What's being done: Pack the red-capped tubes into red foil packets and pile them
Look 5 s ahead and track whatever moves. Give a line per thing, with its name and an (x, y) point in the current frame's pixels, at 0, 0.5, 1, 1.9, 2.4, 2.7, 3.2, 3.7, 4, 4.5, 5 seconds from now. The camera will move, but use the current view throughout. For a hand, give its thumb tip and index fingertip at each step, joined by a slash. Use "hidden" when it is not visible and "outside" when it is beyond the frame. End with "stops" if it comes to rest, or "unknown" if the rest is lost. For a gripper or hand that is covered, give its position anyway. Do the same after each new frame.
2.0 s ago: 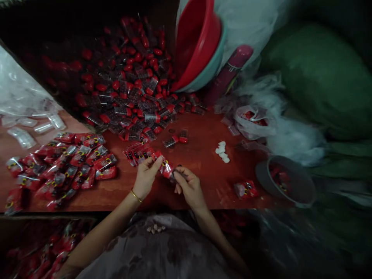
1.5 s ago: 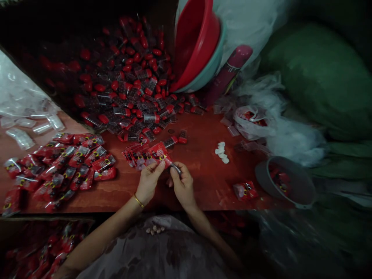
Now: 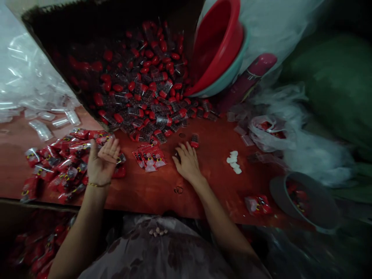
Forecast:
red-capped clear tube: (179, 153) (184, 169) (186, 164) (186, 171) (185, 160) (190, 173) (181, 182) (182, 177) (181, 174) (178, 171) (177, 165)
red foil packet: hidden hidden (164, 157) (168, 160) (167, 161) (164, 161) (168, 165) (171, 164) (171, 159) stops
left hand: (101, 141)/(112, 140) (161, 161)/(163, 157) unknown
right hand: (175, 156)/(175, 148) (178, 169)/(178, 163) (172, 161)/(169, 169) (181, 175)/(192, 164) (181, 164)/(190, 158) (189, 177)/(188, 180) (183, 189)/(185, 195) (183, 180)/(184, 187) (180, 179)/(180, 185) (178, 179)/(175, 181) (178, 175)/(176, 180)

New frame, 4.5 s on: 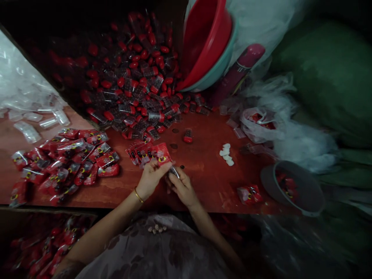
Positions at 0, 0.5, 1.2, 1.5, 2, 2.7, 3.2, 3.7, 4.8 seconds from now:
red-capped clear tube: (170, 167) (169, 161) (154, 161) hidden hidden hidden hidden hidden hidden
red foil packet: (162, 154) (164, 156) (152, 159) (80, 154) hidden hidden hidden hidden hidden
red-capped clear tube: (188, 136) (188, 136) (188, 136) (188, 136) (182, 144) (185, 151) (185, 151) (185, 151) (183, 159)
red foil packet: hidden hidden hidden hidden hidden (163, 147) (174, 144) (169, 145) (164, 151)
left hand: (171, 163)/(172, 166) (168, 164)/(171, 170) (161, 164)/(170, 164) (84, 149)/(97, 149) (152, 156)/(151, 149) (159, 155)/(157, 145) (159, 154)/(157, 159) (165, 156)/(164, 150) (165, 145)/(163, 149)
right hand: (170, 174)/(167, 176) (170, 170)/(169, 175) (159, 170)/(163, 177) (164, 159)/(164, 159) (174, 154)/(175, 146) (165, 153)/(161, 157) (176, 148)/(172, 158) (173, 149)/(167, 155) (191, 156)/(180, 152)

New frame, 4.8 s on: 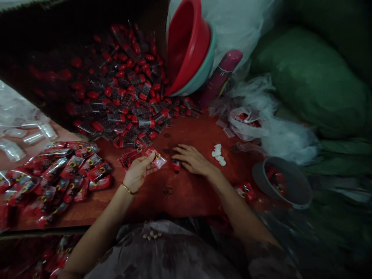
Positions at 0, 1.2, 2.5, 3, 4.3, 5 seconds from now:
red-capped clear tube: (177, 164) (167, 169) hidden hidden hidden hidden
red-capped clear tube: hidden hidden hidden (173, 157) (181, 170) (178, 175)
bunch of red-capped tubes: hidden hidden (140, 115) (171, 134) (183, 136) (183, 136)
left hand: (156, 153)/(155, 157) (169, 174)/(165, 172) (49, 159)/(74, 151) (147, 165)/(147, 156) (158, 172)/(156, 174) (156, 164)/(153, 168)
right hand: (184, 161)/(173, 158) (171, 173)/(170, 178) (127, 131)/(130, 116) (159, 143)/(159, 136) (159, 172)/(161, 181) (180, 179)/(178, 175)

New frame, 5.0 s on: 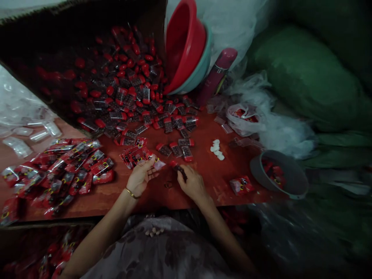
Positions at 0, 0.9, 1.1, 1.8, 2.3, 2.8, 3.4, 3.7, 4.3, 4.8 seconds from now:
red foil packet: (153, 161) (161, 157) (161, 157) (148, 158) (151, 158) (138, 155) hidden hidden hidden hidden
red-capped clear tube: (177, 167) (169, 170) (168, 170) (156, 163) (155, 162) (141, 158) hidden hidden hidden hidden
red-capped clear tube: (164, 150) (164, 150) (164, 150) (164, 150) (164, 150) (164, 150) (162, 153) (164, 156) (162, 158) (166, 156)
left hand: (156, 157)/(154, 162) (169, 170)/(165, 166) (167, 168)/(163, 165) (162, 161)/(163, 163) (161, 164)/(162, 164) (149, 160)/(154, 162) (48, 152)/(84, 141) (144, 160)/(145, 155) (143, 155)/(144, 151) (150, 158)/(150, 158)
right hand: (180, 172)/(177, 169) (175, 172)/(170, 171) (173, 171)/(169, 169) (165, 170)/(161, 169) (163, 168)/(159, 169) (154, 169)/(152, 169) (164, 157)/(160, 150) (166, 162)/(164, 154) (158, 161)/(154, 157) (154, 158)/(153, 167)

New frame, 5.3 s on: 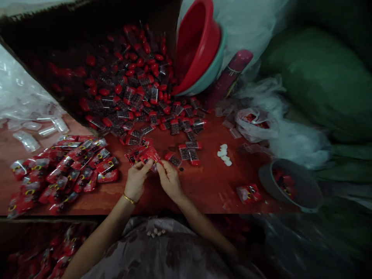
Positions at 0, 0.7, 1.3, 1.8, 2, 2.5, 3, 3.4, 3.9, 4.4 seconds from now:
red-capped clear tube: (173, 159) (173, 175) (170, 175) (164, 167) (159, 166) (160, 165) (153, 164) hidden hidden hidden
red foil packet: (152, 159) (158, 160) (157, 159) (156, 158) (151, 160) (153, 158) (151, 161) (105, 159) hidden hidden
red-capped clear tube: (184, 153) (184, 153) (184, 153) (184, 153) (184, 153) (184, 153) (184, 153) (184, 153) (178, 158) (182, 159)
left hand: (153, 161)/(150, 163) (158, 156)/(157, 161) (164, 162)/(163, 164) (166, 167)/(164, 165) (167, 165)/(167, 164) (165, 165)/(170, 163) (160, 166)/(166, 169) (112, 156)/(122, 158) (152, 162)/(154, 157) (154, 159)/(157, 155)
right hand: (162, 164)/(156, 165) (180, 177)/(174, 174) (175, 176)/(170, 174) (171, 171)/(167, 170) (166, 172)/(162, 172) (166, 172)/(165, 170) (160, 172)/(167, 176) (154, 159)/(160, 153) (180, 164)/(179, 155) (160, 163)/(160, 159)

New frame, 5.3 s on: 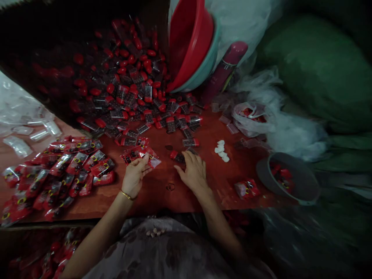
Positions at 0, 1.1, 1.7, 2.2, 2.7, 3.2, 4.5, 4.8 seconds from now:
red-capped clear tube: (178, 157) (168, 167) (162, 166) (155, 162) hidden hidden hidden hidden
red foil packet: (151, 158) (155, 160) (154, 158) (152, 159) (35, 139) stops
red-capped clear tube: (193, 153) (193, 153) (193, 153) (193, 153) (179, 156) (178, 159) (182, 157) (182, 157)
left hand: (150, 156)/(145, 162) (166, 168)/(164, 167) (159, 161)/(160, 166) (158, 164)/(154, 169) unknown
right hand: (175, 163)/(179, 153) (173, 171)/(169, 169) (165, 172)/(164, 169) (159, 169)/(165, 173) (180, 161)/(175, 153) (174, 162)/(172, 156) (162, 162)/(165, 174) (165, 161)/(165, 169)

